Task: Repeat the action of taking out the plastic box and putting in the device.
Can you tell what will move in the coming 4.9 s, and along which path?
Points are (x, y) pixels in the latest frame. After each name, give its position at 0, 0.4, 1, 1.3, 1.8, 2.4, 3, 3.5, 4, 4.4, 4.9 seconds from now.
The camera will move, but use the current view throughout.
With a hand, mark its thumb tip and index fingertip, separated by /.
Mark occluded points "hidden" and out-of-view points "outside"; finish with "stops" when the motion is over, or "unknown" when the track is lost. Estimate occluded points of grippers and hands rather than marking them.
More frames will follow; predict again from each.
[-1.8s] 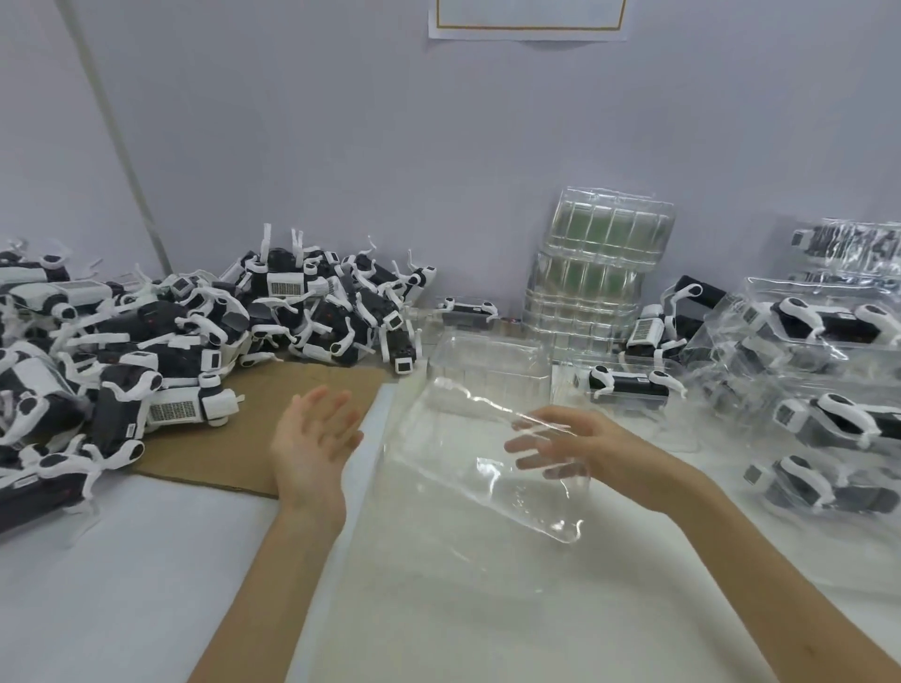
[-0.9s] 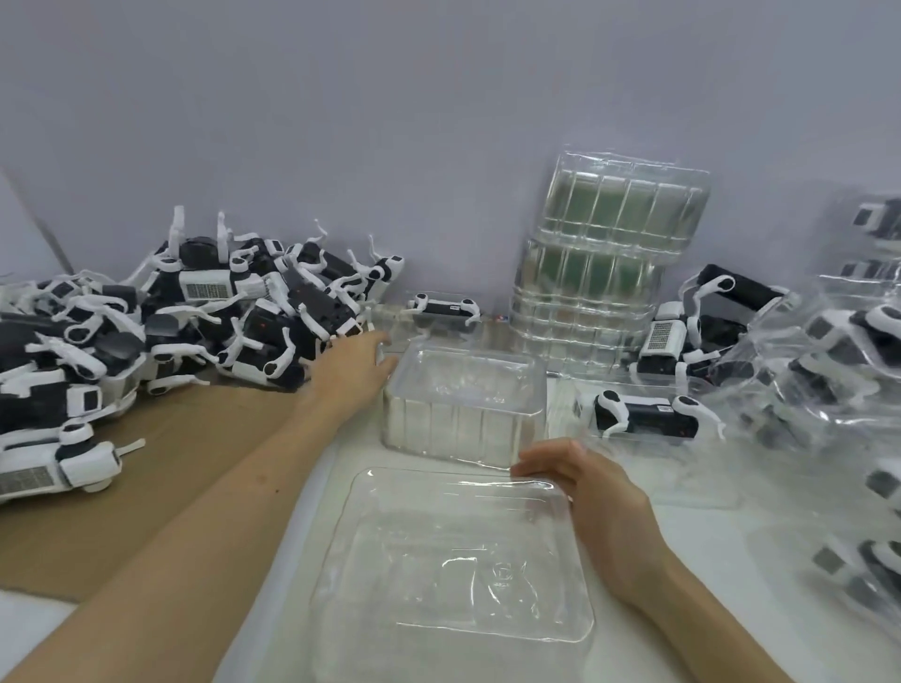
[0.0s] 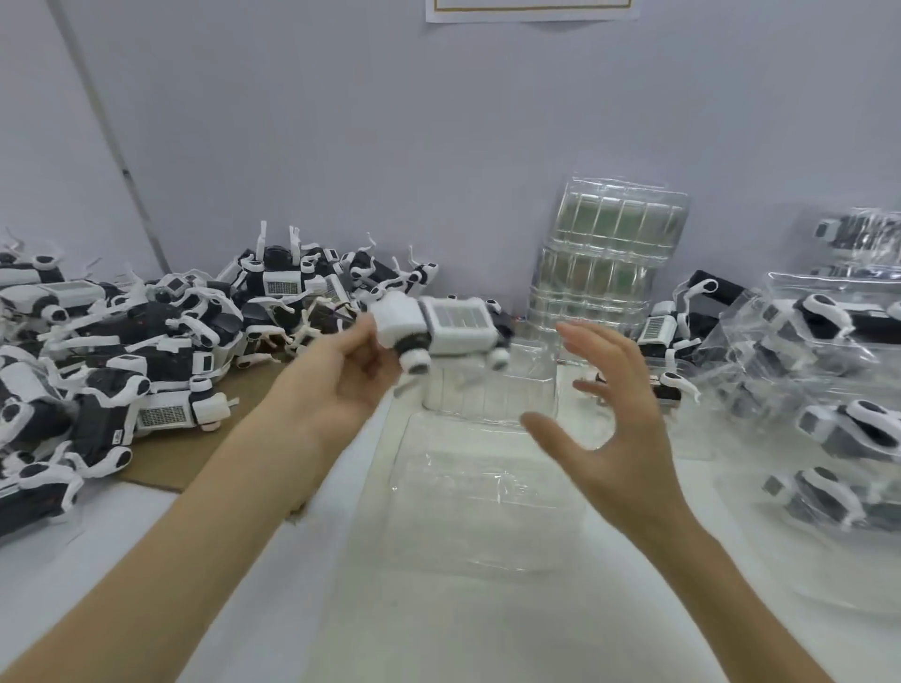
clear plastic tray: (486, 500) (486, 500) (514, 519) (513, 520) (511, 520) (511, 520) (510, 512) (479, 434) (480, 476) (464, 473) (474, 482)
black and white robot dog: (441, 328) (592, 362) (515, 437) (521, 459) (523, 467) (517, 469) (514, 473) (478, 423) (478, 462) (468, 458) (479, 459)
left hand: (383, 323)/(406, 313) (462, 413)/(430, 350) (491, 543)/(447, 410) (492, 540)/(455, 409) (489, 543)/(481, 447) (491, 542)/(479, 454) (428, 455)/(427, 425) (450, 468)/(398, 377) (426, 451)/(415, 408) (430, 459)/(411, 418) (447, 474)/(419, 408)
right hand: (522, 412)/(552, 332) (582, 384)/(614, 354) (540, 442)/(528, 416) (541, 456)/(524, 436) (538, 461)/(522, 438) (531, 458)/(515, 441) (581, 425)/(589, 464) (535, 444)/(556, 362) (535, 464)/(527, 411) (528, 450)/(545, 393) (506, 561)/(450, 507)

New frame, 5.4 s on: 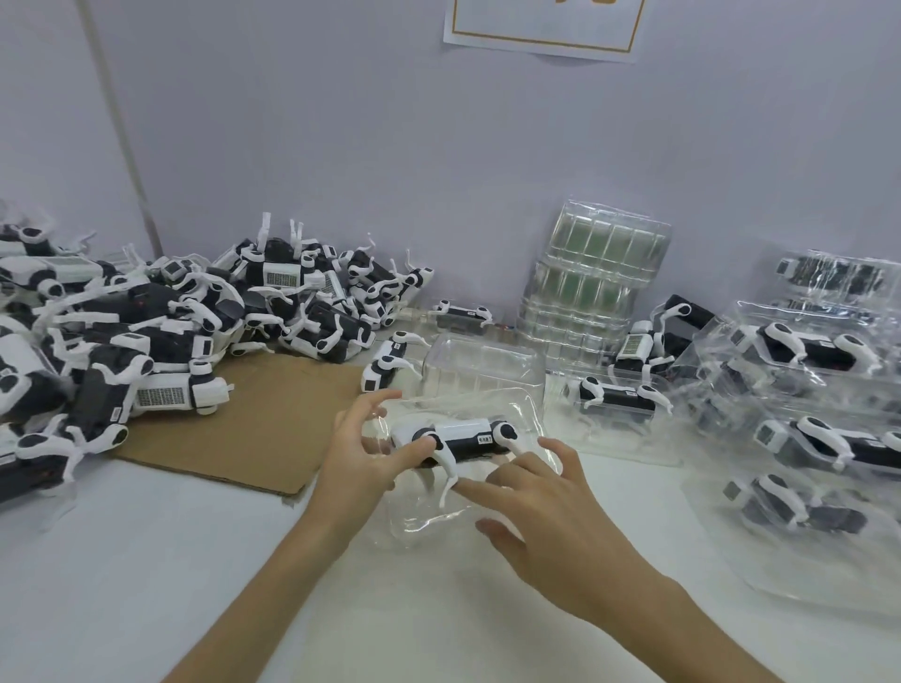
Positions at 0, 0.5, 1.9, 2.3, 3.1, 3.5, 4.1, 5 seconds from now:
clear plastic tray: (462, 465) (452, 510) (465, 292) (475, 291) stops
black and white robot dog: (462, 441) (466, 482) (470, 284) stops
stack of clear plastic trays: (483, 373) (483, 373) (483, 373) (483, 373) (515, 405) (547, 415) (510, 407) (510, 410)
left hand: (433, 442)/(408, 390) (426, 423)/(410, 402) (449, 464)/(433, 471) (446, 523)/(432, 524) (448, 460)/(463, 465) (508, 431)/(517, 412) (485, 441)/(499, 425) (495, 451)/(512, 444)
right hand: (477, 531)/(454, 494) (468, 559)/(476, 499) (462, 301)/(465, 289) (452, 293)/(450, 297) (530, 393)/(526, 395) (562, 410)/(577, 375) (496, 459)/(549, 360) (497, 472)/(551, 367)

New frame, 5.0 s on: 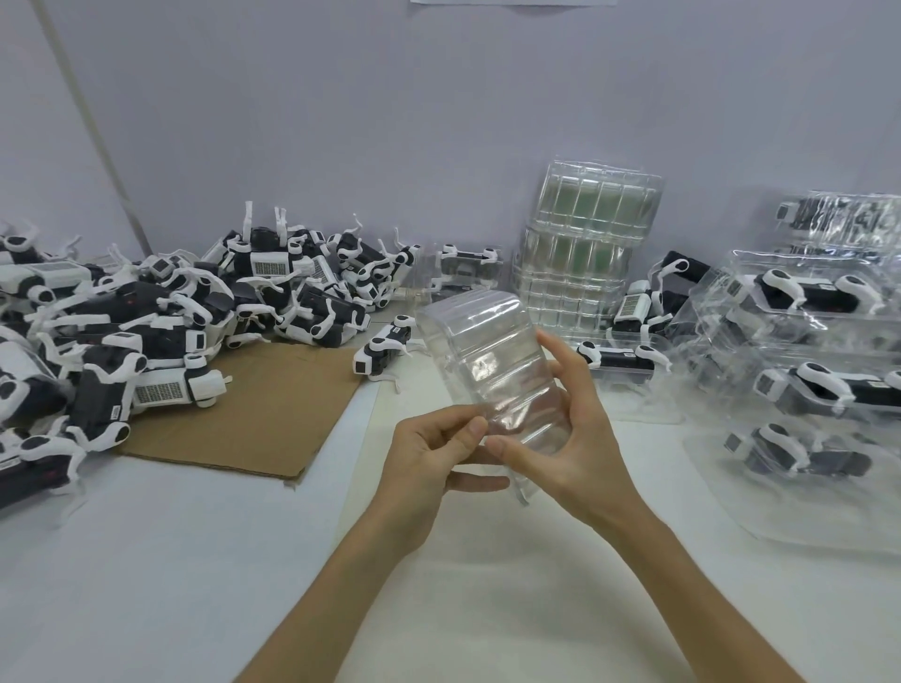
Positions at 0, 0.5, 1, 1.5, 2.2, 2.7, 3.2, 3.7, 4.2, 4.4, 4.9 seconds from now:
stack of clear plastic trays: (496, 377) (497, 376) (494, 379) (507, 381) (500, 377) (486, 375) (495, 376) (471, 372) (461, 372) (456, 381) (469, 394)
left hand: (483, 419)/(501, 412) (494, 417)/(513, 404) (480, 420)/(504, 411) (496, 433)/(507, 430) (502, 427)/(512, 433) (490, 414)/(494, 425) (503, 417)/(501, 413) (502, 418)/(523, 408) (518, 405)/(531, 417) (522, 417)/(523, 427) (543, 436)/(540, 455)
right hand: (485, 440)/(534, 331) (496, 436)/(536, 332) (485, 437)/(530, 337) (507, 416)/(534, 345) (517, 407)/(539, 362) (481, 435)/(523, 353) (511, 420)/(530, 360) (530, 409)/(517, 365) (533, 398)/(534, 333) (547, 380)/(542, 332) (553, 399)/(546, 337)

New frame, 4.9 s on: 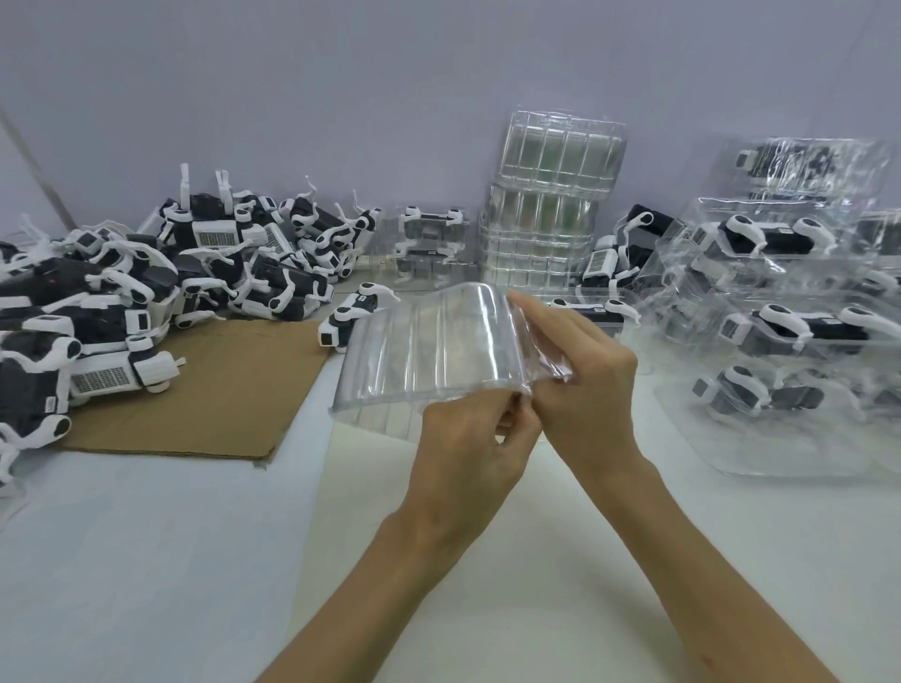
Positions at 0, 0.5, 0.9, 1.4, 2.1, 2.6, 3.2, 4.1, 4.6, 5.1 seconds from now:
stack of clear plastic trays: (443, 355) (450, 350) (657, 326) (728, 241) (641, 272) (453, 346) (446, 352) (448, 340) (440, 344) (424, 329)
clear plastic tray: hidden hidden hidden (457, 360) (486, 313) stops
left hand: (523, 392)/(520, 412) (528, 400)/(521, 414) (566, 450)/(577, 446) (423, 388)/(447, 408) (505, 390)/(505, 370) (452, 360)/(476, 339) (453, 366)/(476, 358) (458, 378)/(477, 359) (463, 368)/(467, 370) (432, 353)/(452, 351)
right hand: (529, 355)/(521, 291) (526, 348)/(517, 301) (695, 278)/(691, 269) (721, 282)/(758, 274) (626, 281)/(650, 264) (456, 385)/(476, 352) (458, 391)/(463, 361) (468, 377)/(472, 346) (454, 399)/(467, 330) (457, 405)/(461, 373)

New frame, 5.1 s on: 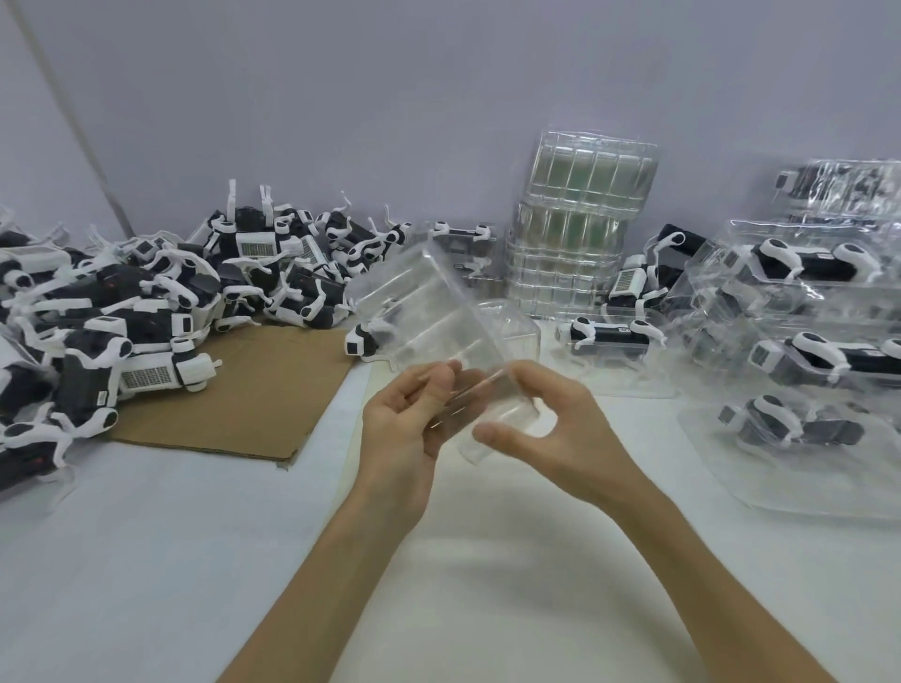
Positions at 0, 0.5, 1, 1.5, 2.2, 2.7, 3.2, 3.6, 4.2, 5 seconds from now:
black and white robot dog: (370, 334) (370, 334) (370, 334) (370, 334) (370, 334) (370, 334) (370, 334) (381, 316) (268, 316) (332, 292)
stack of clear plastic trays: (441, 345) (454, 348) (471, 338) (556, 248) (435, 306) stops
clear plastic tray: hidden hidden hidden (464, 391) (507, 405) (489, 365) (461, 433) (428, 425) stops
left hand: (448, 369)/(467, 367) (479, 390)/(505, 370) (471, 378)/(480, 407) (392, 390)/(406, 409) (423, 371)/(453, 376) (401, 381)/(426, 387) (347, 337)/(336, 317) (377, 334)/(364, 320) (260, 325)/(234, 308) (299, 327)/(294, 294)
right hand: (470, 420)/(476, 389) (478, 413)/(484, 380) (507, 378)/(517, 335) (572, 310)/(586, 269) (553, 272)/(539, 260) (527, 377)/(532, 340) (474, 381)/(453, 365) (441, 371)/(444, 363) (473, 322)/(454, 317) (415, 226)/(384, 231)

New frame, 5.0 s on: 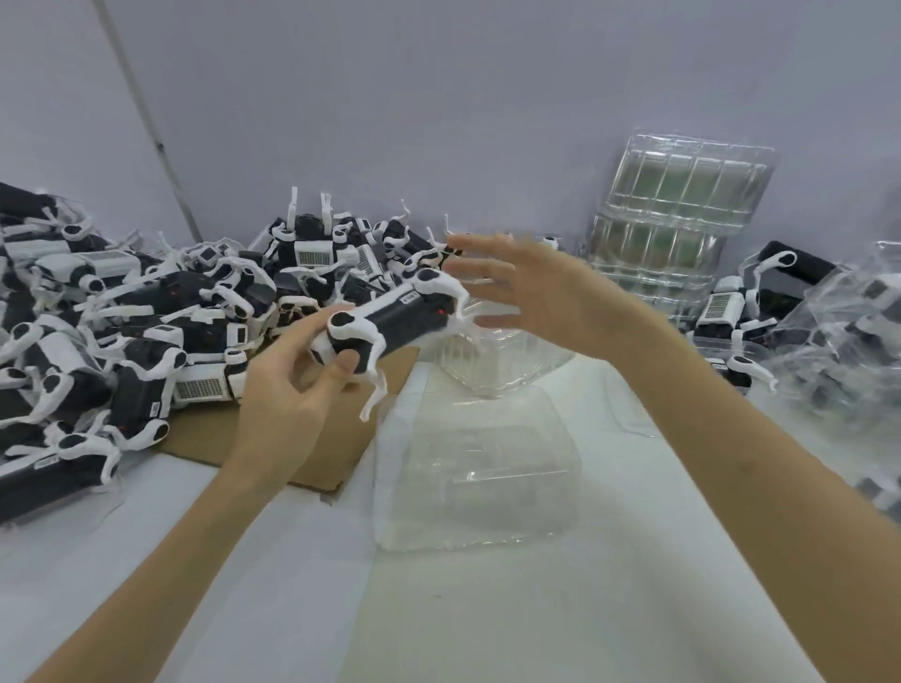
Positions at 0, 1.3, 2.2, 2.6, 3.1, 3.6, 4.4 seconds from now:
black and white robot dog: (393, 318) (508, 458) (509, 464) (492, 431) (490, 430) (539, 407) (620, 362)
clear plastic tray: (476, 472) (512, 504) (508, 500) (493, 441) (491, 445) (541, 418) (615, 362)
left hand: (353, 352)/(350, 315) (467, 553)/(447, 405) (444, 459)/(436, 394) (440, 449)/(421, 376) (458, 482)/(405, 374) (485, 387)/(460, 354) (423, 408)/(416, 385)
right hand: (489, 243)/(451, 247) (530, 447)/(496, 433) (584, 410)/(583, 419) (565, 449)/(577, 366) (566, 446)/(588, 365) (587, 429)/(636, 343) (624, 414)/(624, 341)

